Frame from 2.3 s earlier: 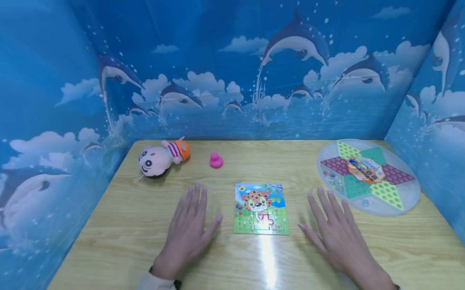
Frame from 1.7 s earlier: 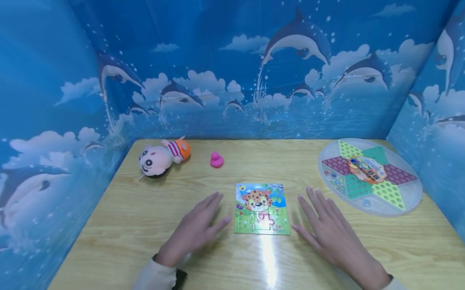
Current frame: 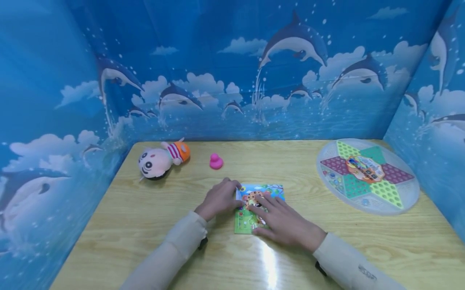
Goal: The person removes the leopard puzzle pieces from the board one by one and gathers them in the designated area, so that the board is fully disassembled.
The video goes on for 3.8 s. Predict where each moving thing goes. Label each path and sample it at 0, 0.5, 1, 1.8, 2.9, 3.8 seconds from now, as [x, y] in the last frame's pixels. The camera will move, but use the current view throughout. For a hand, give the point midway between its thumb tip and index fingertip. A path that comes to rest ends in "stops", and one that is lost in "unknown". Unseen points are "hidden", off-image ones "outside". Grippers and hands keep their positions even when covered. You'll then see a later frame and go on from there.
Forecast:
blue corner puzzle piece with leopard ear: [246, 193] [246, 192] [246, 192] [246, 191] [227, 191] [192, 191]
left hand: [242, 197] [242, 196] [242, 196] [243, 190] [221, 183] [186, 185]

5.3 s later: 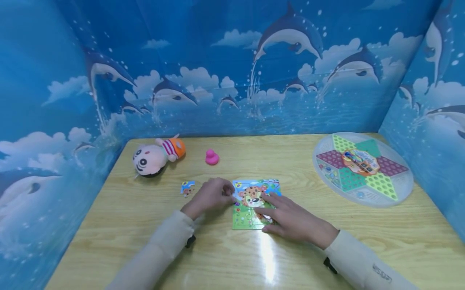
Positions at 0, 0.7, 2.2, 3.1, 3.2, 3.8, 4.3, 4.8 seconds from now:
green edge puzzle piece with leopard cheek: [242, 204] [244, 203] [244, 202] [230, 199] [225, 198] [196, 199] [186, 205] [187, 205]
left hand: [234, 197] [241, 205] [239, 197] [223, 192] [218, 192] [188, 193] [177, 197] [179, 199]

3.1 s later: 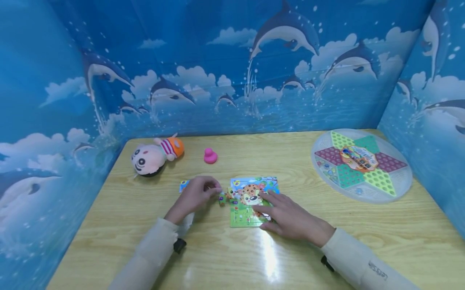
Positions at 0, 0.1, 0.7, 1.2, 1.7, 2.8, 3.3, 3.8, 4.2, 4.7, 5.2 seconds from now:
green edge puzzle piece with leopard cheek: [227, 197] [222, 196] [194, 197] [184, 203] [185, 203] hidden [184, 203] stops
left hand: [221, 191] [216, 190] [186, 192] [175, 196] [177, 197] [212, 197] [236, 209] [240, 215] [239, 215] [239, 212] [237, 209]

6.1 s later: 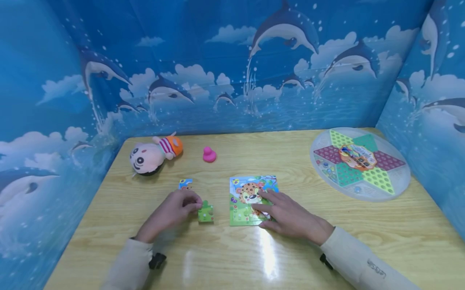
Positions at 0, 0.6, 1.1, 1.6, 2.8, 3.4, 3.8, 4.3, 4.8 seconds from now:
green grass corner puzzle piece: [206, 213] [182, 219] [179, 220] [180, 219] hidden [180, 218] stops
left hand: [200, 206] [176, 215] [172, 218] [178, 208] [241, 189] [246, 190] [246, 189] [245, 185] [242, 184]

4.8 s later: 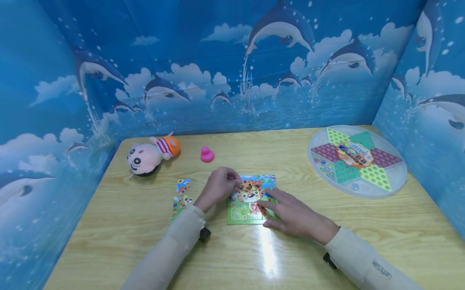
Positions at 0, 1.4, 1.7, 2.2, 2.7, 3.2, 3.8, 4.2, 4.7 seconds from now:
puzzle piece with leopard forehead and sky: [248, 182] [203, 184] stops
left hand: [240, 184] [192, 181] [191, 181] [194, 178] [214, 180] [241, 191] [249, 195] stops

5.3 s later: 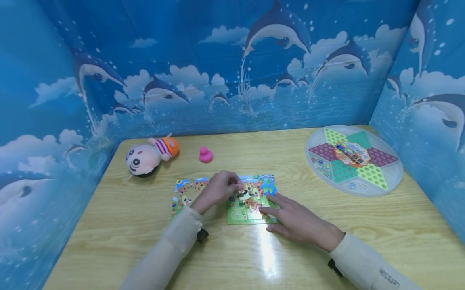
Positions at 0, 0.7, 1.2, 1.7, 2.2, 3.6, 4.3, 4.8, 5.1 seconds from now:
puzzle piece with leopard face: [245, 195] [221, 196] [205, 198] [199, 199] stops
left hand: [242, 189] [217, 188] [200, 191] [195, 193] [197, 192] [247, 210] [248, 206] [246, 206] [239, 206]

